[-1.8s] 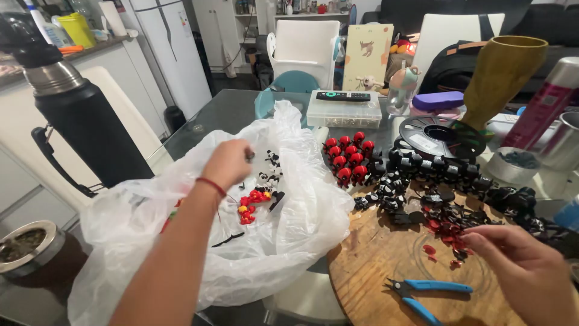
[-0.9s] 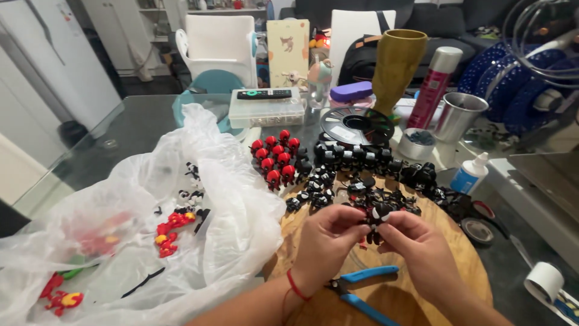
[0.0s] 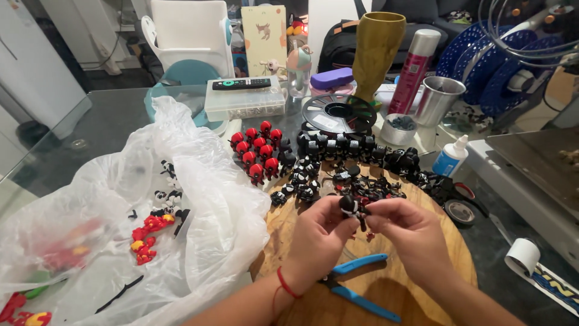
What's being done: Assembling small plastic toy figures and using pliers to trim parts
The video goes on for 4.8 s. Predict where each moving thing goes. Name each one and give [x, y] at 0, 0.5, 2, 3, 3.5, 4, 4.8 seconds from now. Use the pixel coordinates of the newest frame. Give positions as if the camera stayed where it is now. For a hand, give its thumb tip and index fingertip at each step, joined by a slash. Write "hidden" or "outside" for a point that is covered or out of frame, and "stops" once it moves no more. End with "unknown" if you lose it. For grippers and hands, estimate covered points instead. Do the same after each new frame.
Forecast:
black toy figure with white eyes: [352, 210] [352, 210] [346, 204] [349, 206] [354, 210] [354, 210] [341, 197]
left hand: [357, 223]/[355, 207] [357, 224]/[354, 204] [351, 219]/[349, 186] [353, 221]/[352, 190] [357, 225]/[359, 194] [357, 224]/[357, 194] [347, 214]/[347, 202]
right hand: [367, 221]/[367, 211] [366, 225]/[364, 213] [365, 231]/[365, 230] [365, 229]/[362, 221] [375, 218]/[372, 217] [372, 223]/[371, 225] [392, 208]/[388, 203]

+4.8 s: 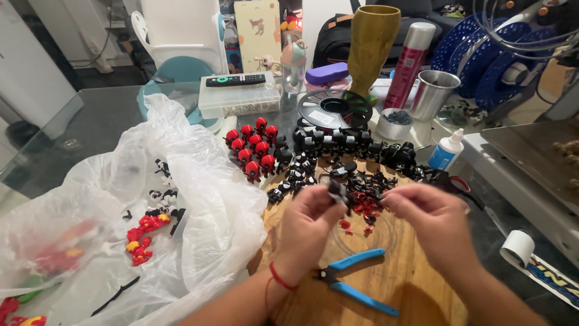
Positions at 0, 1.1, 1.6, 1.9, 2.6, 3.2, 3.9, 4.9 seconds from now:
black toy figure with white eyes: [337, 192] [372, 205] [372, 208] [372, 205] [368, 207] stops
left hand: [343, 209]/[342, 197] [367, 233]/[358, 208] [363, 230]/[360, 210] [363, 228]/[358, 208] [369, 232]/[351, 203] [374, 240]/[360, 205] [370, 240]/[362, 208] [359, 222]/[359, 209]
right hand: [387, 202]/[383, 197] [371, 214]/[376, 203] [370, 217]/[380, 205] [373, 215]/[383, 200] [369, 216]/[380, 194] [368, 222]/[377, 198] stops

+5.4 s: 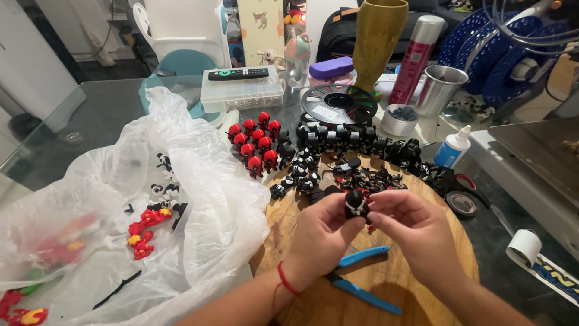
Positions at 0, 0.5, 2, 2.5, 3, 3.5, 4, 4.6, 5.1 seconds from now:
black toy figure with white eyes: [356, 206] [361, 205] [320, 183] hidden hidden hidden hidden hidden hidden
left hand: [364, 221]/[365, 202] [363, 214]/[367, 212] [325, 191]/[324, 193] [314, 171]/[309, 161] [275, 170]/[276, 165] [324, 183]/[325, 169] [338, 172]/[337, 166] [311, 140]/[310, 141] [336, 169]/[338, 160]
right hand: [370, 216]/[370, 202] [373, 219]/[372, 206] [387, 197]/[386, 194] [398, 186]/[396, 183] [393, 182]/[389, 184] [402, 177]/[399, 180] [404, 178]/[402, 177] [408, 176]/[405, 175] [412, 176]/[409, 174]

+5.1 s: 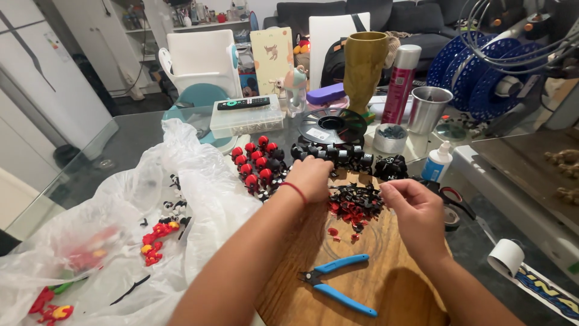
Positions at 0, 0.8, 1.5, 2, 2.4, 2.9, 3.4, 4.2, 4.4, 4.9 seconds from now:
white plastic bag: [138, 245] [138, 245] [138, 245] [138, 245] [138, 245] [122, 279] [114, 266] [97, 270] [105, 274] [105, 274]
left hand: [326, 185]/[329, 176] [338, 174]/[338, 169] [330, 168]/[339, 176] [334, 207]/[328, 211] [239, 167]/[252, 165] [135, 225]/[148, 228] [91, 208]/[101, 211] [78, 176]/[75, 172] [120, 196]/[138, 196] [166, 199]/[176, 202]
right hand: [384, 187]/[382, 185] [393, 182]/[389, 180] [349, 210]/[319, 219] [356, 201]/[333, 228] [361, 199]/[358, 177] [366, 199]/[361, 187] [370, 197]/[365, 192] [370, 195]/[366, 195] [371, 198]/[366, 197] [377, 199]/[372, 198]

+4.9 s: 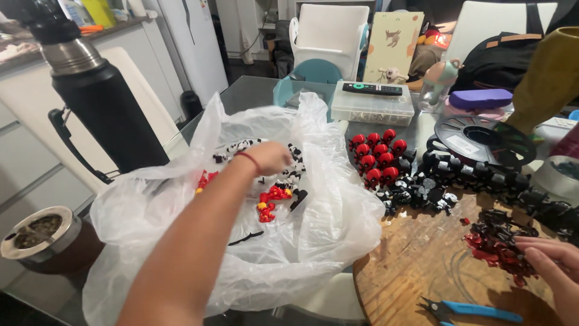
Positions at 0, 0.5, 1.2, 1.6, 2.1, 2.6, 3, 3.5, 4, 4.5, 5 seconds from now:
black toy figure with white eyes: [299, 198] [299, 198] [303, 199] [341, 174] [541, 249] [534, 243] [534, 247] [530, 249] [519, 244] [514, 242] [508, 239]
left hand: [285, 167]/[291, 172] [310, 180]/[313, 160] [298, 213]/[311, 194] [337, 195]/[350, 161] [538, 261]/[556, 240] [523, 250]/[529, 235] [535, 251]/[516, 243] [514, 230]/[515, 226] [525, 254]/[525, 236] [520, 246]/[522, 233] [511, 241]/[512, 229]
right hand: [530, 250]/[521, 245] [531, 250]/[520, 245] [531, 248]/[522, 243] [527, 258]/[515, 252] [556, 251]/[522, 244] [534, 259]/[550, 225] [540, 252]/[539, 243] [530, 264]/[525, 248] [524, 256]/[519, 248] [525, 260]/[516, 255] [516, 263]/[520, 257]

